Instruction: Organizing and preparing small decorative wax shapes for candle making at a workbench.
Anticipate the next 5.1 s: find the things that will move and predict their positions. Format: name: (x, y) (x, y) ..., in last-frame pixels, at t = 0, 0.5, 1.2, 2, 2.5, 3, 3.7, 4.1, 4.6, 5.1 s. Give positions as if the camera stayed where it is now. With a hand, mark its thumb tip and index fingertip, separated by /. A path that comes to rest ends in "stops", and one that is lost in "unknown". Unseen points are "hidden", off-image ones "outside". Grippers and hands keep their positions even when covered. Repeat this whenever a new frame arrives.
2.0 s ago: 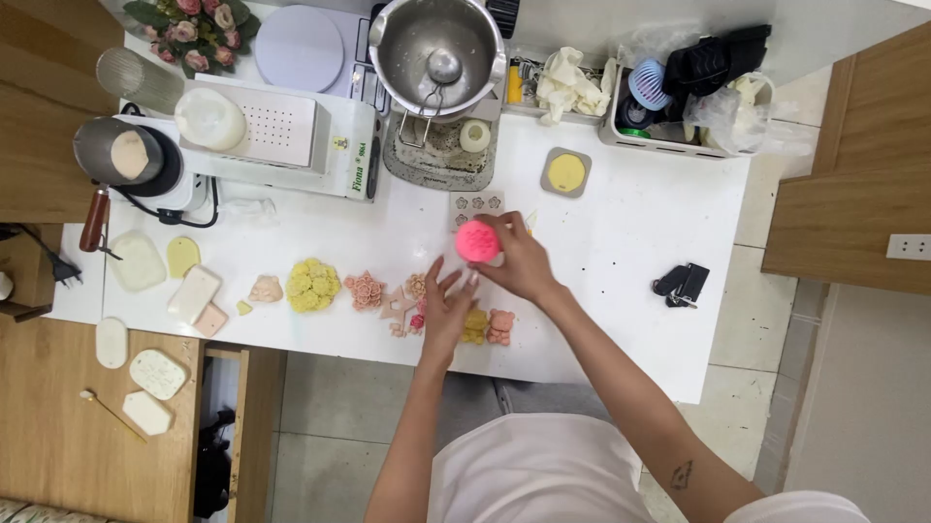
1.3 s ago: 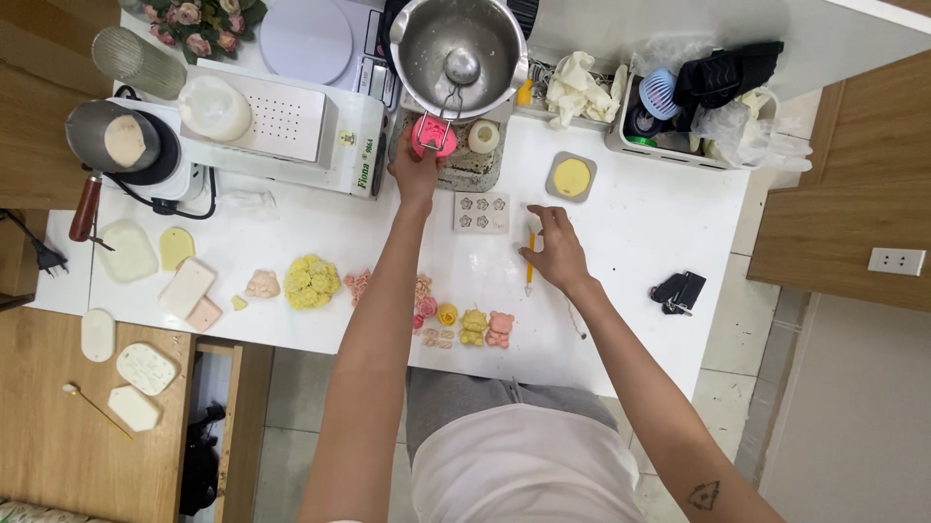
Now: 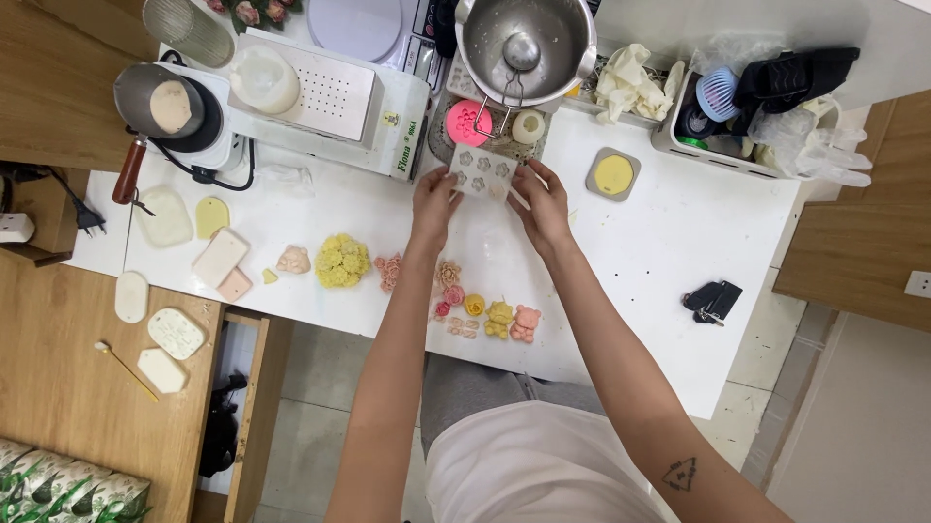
grey six-flower silicone mold: (482, 173) (469, 134) stops
grey square mold with yellow wax disc: (612, 174) (612, 174) (608, 184) (607, 196) (456, 123) (449, 116) (439, 133) stops
bunch of black keys with fob: (711, 302) (711, 302) (711, 302) (711, 302) (711, 302) (711, 302) (711, 302) (711, 302) (698, 305) (609, 333)
left hand: (452, 178)/(448, 168) (445, 139)/(437, 127) (464, 219)/(449, 207) (472, 297)/(456, 280) (452, 311)/(440, 293) (444, 321)/(431, 302) (453, 319)/(450, 305) (508, 318)/(508, 305) (532, 368)/(527, 354) (488, 430)/(511, 436)
right hand: (521, 183)/(529, 162) (518, 153)/(509, 146) (606, 225)/(629, 159) (594, 226)/(630, 174) (444, 165)/(458, 95) (445, 151)/(450, 95) (702, 249)/(709, 240) (700, 328)/(751, 312) (677, 305)/(718, 296) (594, 325)/(578, 329)

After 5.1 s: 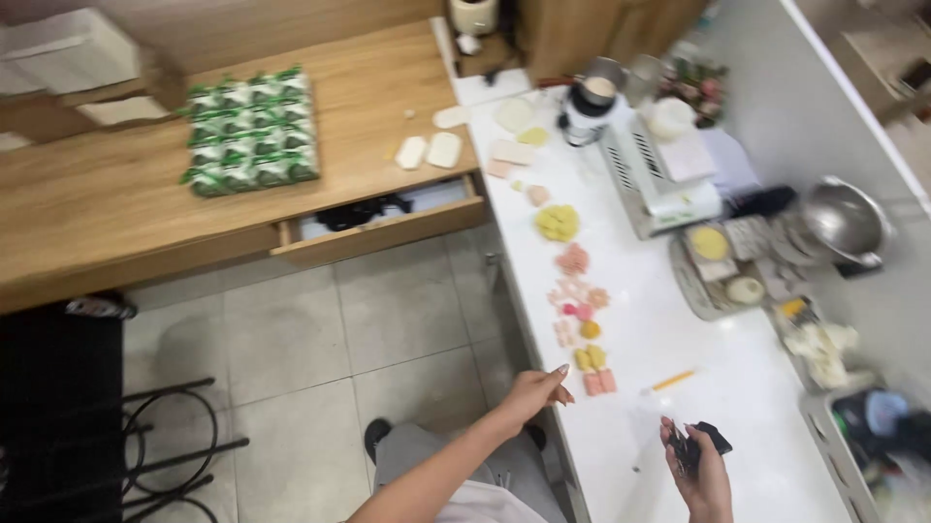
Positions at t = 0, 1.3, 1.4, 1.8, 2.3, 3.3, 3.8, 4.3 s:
bunch of black keys with fob: (694, 445) outside outside outside outside hidden hidden hidden
left hand: (564, 369)/(564, 398) outside outside outside outside outside unknown
right hand: (684, 431)/(665, 423) outside outside outside outside outside outside (268, 216)/(287, 207)

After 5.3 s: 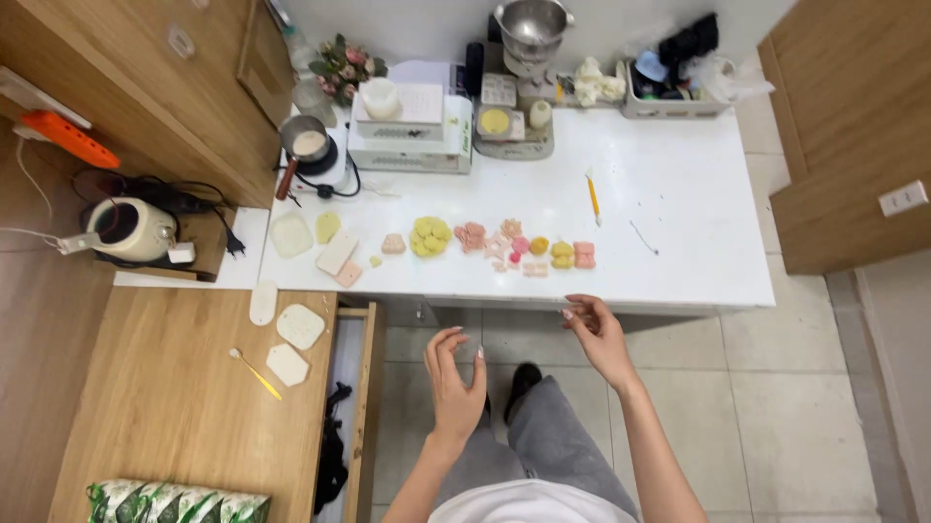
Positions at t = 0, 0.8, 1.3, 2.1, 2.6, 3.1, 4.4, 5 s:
translucent white cup: (380, 97) (380, 97) (351, 99) (312, 174) (291, 151) stops
yellow-handled scraper with white blade: (594, 195) (594, 195) (594, 195) (605, 223) (412, 187) (301, 138) (303, 150) (308, 159)
left hand: (478, 353)/(466, 336) (422, 281)/(404, 272) (344, 170)/(348, 165) (294, 180)/(329, 189) (274, 154)/(304, 167) (275, 142)/(297, 159) (279, 150)/(290, 167) (285, 151)/(293, 166)
right hand: (567, 312)/(566, 297) (373, 151)/(385, 91) (355, 136)/(374, 102) (597, 235)/(613, 224) (414, 181)/(413, 184) (306, 141)/(302, 135) (311, 156)/(306, 149) (319, 172)/(310, 157)

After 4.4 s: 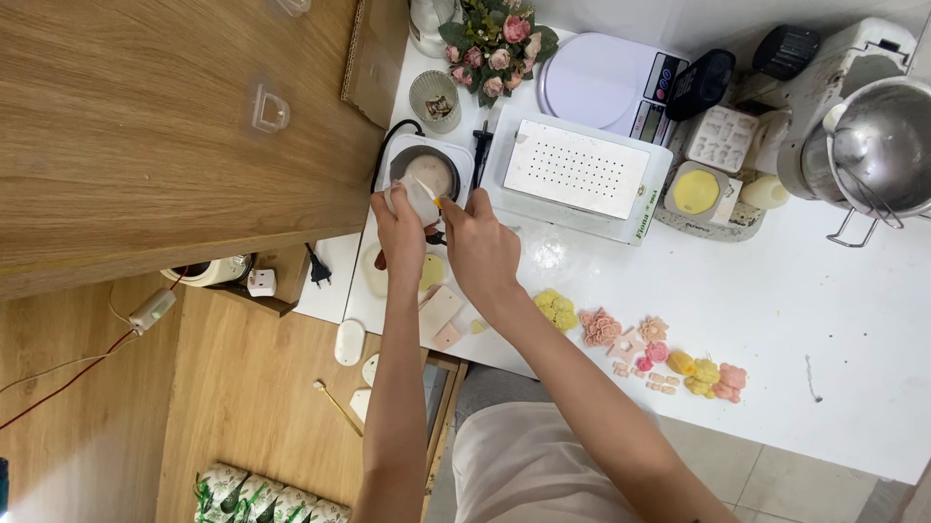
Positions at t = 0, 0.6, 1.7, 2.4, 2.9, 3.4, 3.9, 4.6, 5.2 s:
left hand: (396, 183)/(404, 190) (406, 186)/(408, 191) (401, 182)/(407, 193) (405, 185)/(403, 190) (412, 199)/(394, 173) (417, 198)/(401, 177) (419, 201)/(401, 172) (426, 215)/(410, 175) (425, 223)/(412, 189)

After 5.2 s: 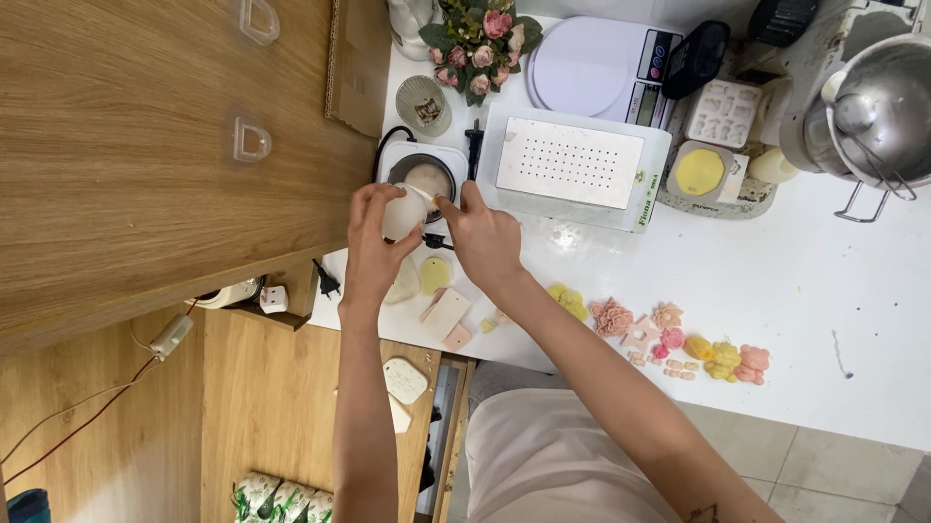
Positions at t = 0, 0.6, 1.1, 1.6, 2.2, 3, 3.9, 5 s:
translucent white cup: (403, 212) (401, 208) (404, 210) (403, 213) (398, 216) (390, 211) (389, 211) (647, 289)
yellow-handled scraper with white blade: (435, 200) (445, 214) (455, 209) (428, 204) (419, 209) (420, 217) (437, 212) (684, 296)
left hand: (420, 227)/(403, 194) (412, 202)/(386, 181) (399, 194)/(393, 187) (376, 191)/(395, 193) (368, 197)/(390, 197) (349, 197)/(384, 191) (357, 197)/(404, 205) (577, 292)/(585, 287)
right hand: (459, 218)/(440, 196) (460, 228)/(451, 212) (465, 219)/(457, 207) (441, 219)/(434, 204) (436, 222)/(426, 207) (432, 225)/(425, 211) (456, 225)/(440, 204) (624, 312)/(666, 269)

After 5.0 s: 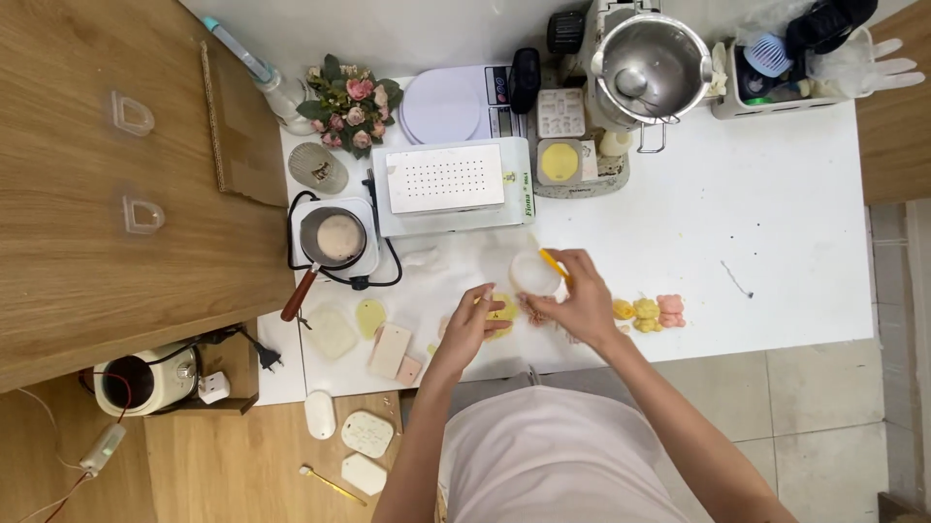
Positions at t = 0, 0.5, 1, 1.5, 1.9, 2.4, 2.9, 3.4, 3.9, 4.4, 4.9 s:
translucent white cup: (534, 272) (546, 132) (544, 116) (562, 114) stops
yellow-handled scraper with white blade: (551, 263) (554, 128) (550, 111) (622, 307) (717, 362) (715, 284) (707, 254) (713, 265) stops
pink wax bear: (671, 311) (671, 311) (671, 311) (671, 311) (671, 311) (671, 311) (671, 311) (671, 311) (671, 316) (697, 311) (645, 312)
left hand: (483, 295)/(495, 291) (442, 344)/(452, 345) (399, 349)/(397, 342) (382, 318)/(385, 318) (453, 324)/(451, 308) (507, 359)/(503, 350) (640, 369)/(632, 362) (658, 374)/(644, 361) (670, 375)/(660, 363) (667, 367)/(655, 352) (626, 326)/(624, 296)
right hand: (523, 297)/(542, 250) (540, 156)/(558, 107) (538, 134)/(554, 86) (607, 310)/(624, 293) (710, 362)/(717, 361) (715, 299)/(721, 288) (707, 268)/(710, 252) (692, 335)/(690, 291) (677, 331)/(680, 302) (700, 329)/(720, 299) (659, 335)/(677, 282)

